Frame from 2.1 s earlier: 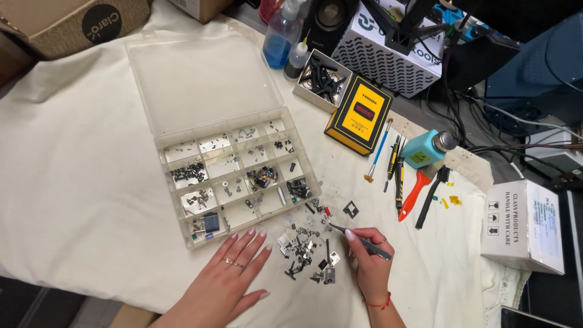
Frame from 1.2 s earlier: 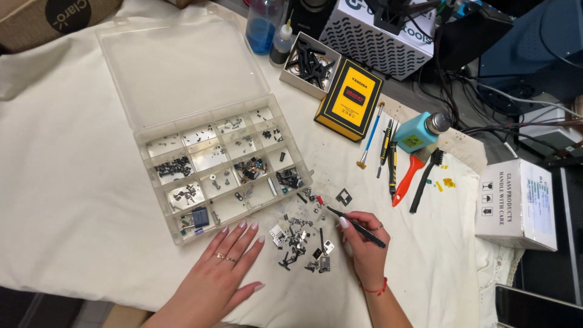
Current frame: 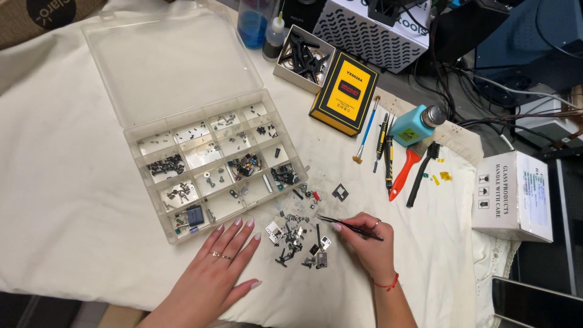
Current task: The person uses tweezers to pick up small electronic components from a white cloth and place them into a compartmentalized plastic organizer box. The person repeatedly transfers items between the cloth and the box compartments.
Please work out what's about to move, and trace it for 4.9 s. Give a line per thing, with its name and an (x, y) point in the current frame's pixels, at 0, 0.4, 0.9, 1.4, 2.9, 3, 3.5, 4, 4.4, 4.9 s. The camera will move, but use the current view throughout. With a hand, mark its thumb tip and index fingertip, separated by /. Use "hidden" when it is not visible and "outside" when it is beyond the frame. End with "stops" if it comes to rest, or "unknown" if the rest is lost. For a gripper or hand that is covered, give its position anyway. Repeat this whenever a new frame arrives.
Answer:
black curved tweezers: (351, 228) (352, 224) (341, 209) (295, 170) (356, 215) (358, 229) (334, 250) (316, 272) (305, 279) (304, 276)
tiny silver component: (318, 216) (316, 215) (311, 206) (251, 160) hidden hidden hidden hidden hidden hidden
right hand: (337, 227)/(341, 227) (336, 221)/(342, 223) (334, 205)/(345, 219) (272, 163)/(279, 165) (342, 215)/(347, 208) (344, 227)/(347, 221) (319, 255)/(327, 242) (307, 263)/(310, 259) (306, 267)/(299, 259) (307, 270)/(294, 256)

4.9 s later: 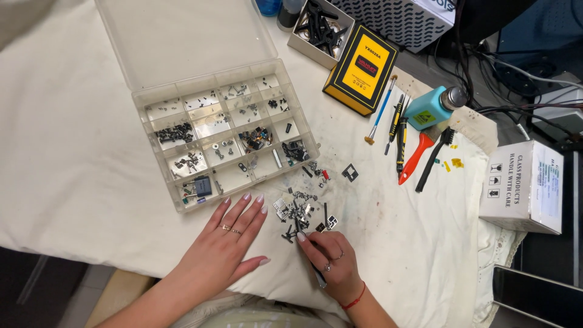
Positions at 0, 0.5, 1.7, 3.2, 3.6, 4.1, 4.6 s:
black curved tweezers: (310, 256) (310, 258) (339, 184) (170, 129) (175, 128) (290, 155) (375, 212)
thin black bracket piece: (297, 224) (296, 226) (298, 181) hidden hidden hidden hidden
left hand: (268, 260)/(266, 212) (268, 260)/(265, 213) (265, 268)/(262, 220) (250, 244)/(257, 228) (254, 253)/(263, 228) (262, 269)/(262, 225) (272, 258)/(265, 210)
right hand: (313, 250)/(301, 236) (311, 252)/(301, 239) (330, 188)/(331, 182) (154, 147)/(162, 138) (158, 145)/(167, 136) (270, 171)/(276, 154) (361, 215)/(363, 207)

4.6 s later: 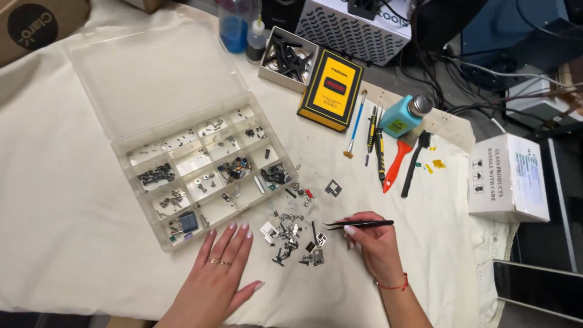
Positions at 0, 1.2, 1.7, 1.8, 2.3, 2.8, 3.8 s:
black curved tweezers: (360, 224) (356, 227) (355, 226) (355, 225) (352, 226) (355, 226) (294, 179)
small black and silver square plate: (321, 240) (321, 240) (321, 240) (321, 240) (319, 243) (321, 239) (254, 193)
right hand: (347, 229)/(348, 221) (344, 235)/(343, 229) (343, 233)/(346, 228) (343, 232)/(349, 226) (340, 235)/(348, 226) (344, 231)/(356, 228) (272, 185)/(286, 183)

